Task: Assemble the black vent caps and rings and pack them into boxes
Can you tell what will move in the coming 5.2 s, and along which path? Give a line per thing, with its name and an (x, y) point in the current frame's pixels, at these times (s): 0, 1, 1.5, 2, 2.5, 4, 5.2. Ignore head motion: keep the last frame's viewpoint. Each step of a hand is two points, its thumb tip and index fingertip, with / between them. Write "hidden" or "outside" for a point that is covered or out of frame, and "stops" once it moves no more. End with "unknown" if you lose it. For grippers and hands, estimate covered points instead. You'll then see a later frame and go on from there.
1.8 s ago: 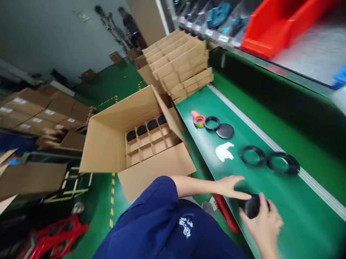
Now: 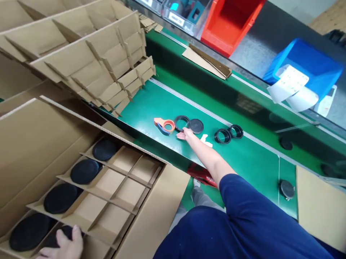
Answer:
black vent cap with ring: (61, 239) (68, 241) stops
black louvered vent cap: (195, 126) (193, 125) (229, 132) (256, 148) (288, 168) (258, 163) (258, 163)
black louvered vent cap: (287, 189) (287, 189) (287, 189) (287, 189) (287, 189) (287, 189) (258, 172)
right hand: (184, 126)/(180, 130) (251, 177)/(249, 183) (248, 140)/(243, 135) (272, 151)/(260, 144) (320, 170)/(289, 161) (272, 166)/(275, 163) (284, 168)/(264, 169)

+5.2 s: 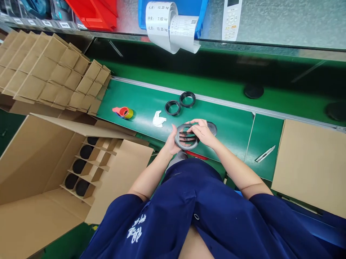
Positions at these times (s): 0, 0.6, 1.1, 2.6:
black louvered vent cap: (211, 129) (211, 129) (211, 129) (172, 145)
black louvered vent cap: (187, 137) (178, 132) (173, 116) (120, 166)
black plastic ring: (173, 108) (173, 108) (173, 108) (123, 167)
left hand: (173, 124)/(189, 124) (161, 120)/(177, 123) (156, 120)/(168, 122) (126, 169)/(109, 163)
right hand: (192, 127)/(186, 132) (183, 123)/(176, 122) (166, 125)/(167, 108) (175, 148)/(168, 132)

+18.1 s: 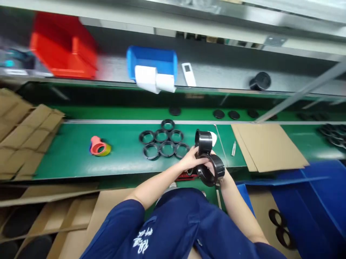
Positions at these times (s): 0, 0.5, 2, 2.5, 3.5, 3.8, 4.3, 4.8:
black louvered vent cap: (175, 111) (175, 111) (175, 111) (169, 109) (178, 130) (184, 137) (186, 141) (184, 148)
bunch of black rings: (208, 158) (145, 145) (138, 143) stops
left hand: (208, 162)/(207, 151) (151, 147)/(147, 142) (158, 158)/(157, 153) (154, 167)/(153, 169) (161, 135)/(172, 130) (164, 138)/(176, 135) (166, 141)/(179, 136) (173, 144)/(182, 142)

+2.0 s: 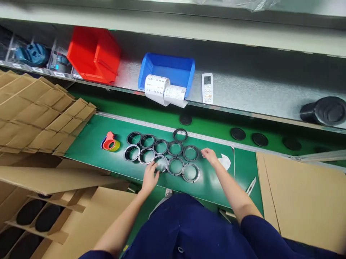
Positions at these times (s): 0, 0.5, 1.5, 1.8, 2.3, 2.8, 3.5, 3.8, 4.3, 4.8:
black louvered vent cap: (185, 119) (184, 118) (174, 162) (176, 175) (179, 179) (181, 176) (201, 158) (207, 152) stops
black louvered vent cap: (237, 133) (237, 133) (237, 133) (237, 133) (237, 133) (237, 133) (237, 133) (237, 133) (204, 134) (182, 166)
left hand: (157, 170)/(158, 163) (150, 181)/(150, 180) (159, 154)/(173, 151) (161, 161)/(175, 160) (162, 163)/(178, 161) (173, 165)/(184, 164) (160, 175)/(164, 174) (162, 169)/(164, 167) (180, 156)/(180, 152) (166, 161)/(180, 156)
right hand: (201, 151)/(201, 152) (185, 120)/(185, 122) (182, 157)/(176, 153) (183, 163)/(176, 164) (196, 163)/(183, 158) (177, 186)/(176, 162) (196, 148)/(201, 138) (217, 133)/(220, 132) (206, 138)/(206, 142) (189, 162)/(182, 158)

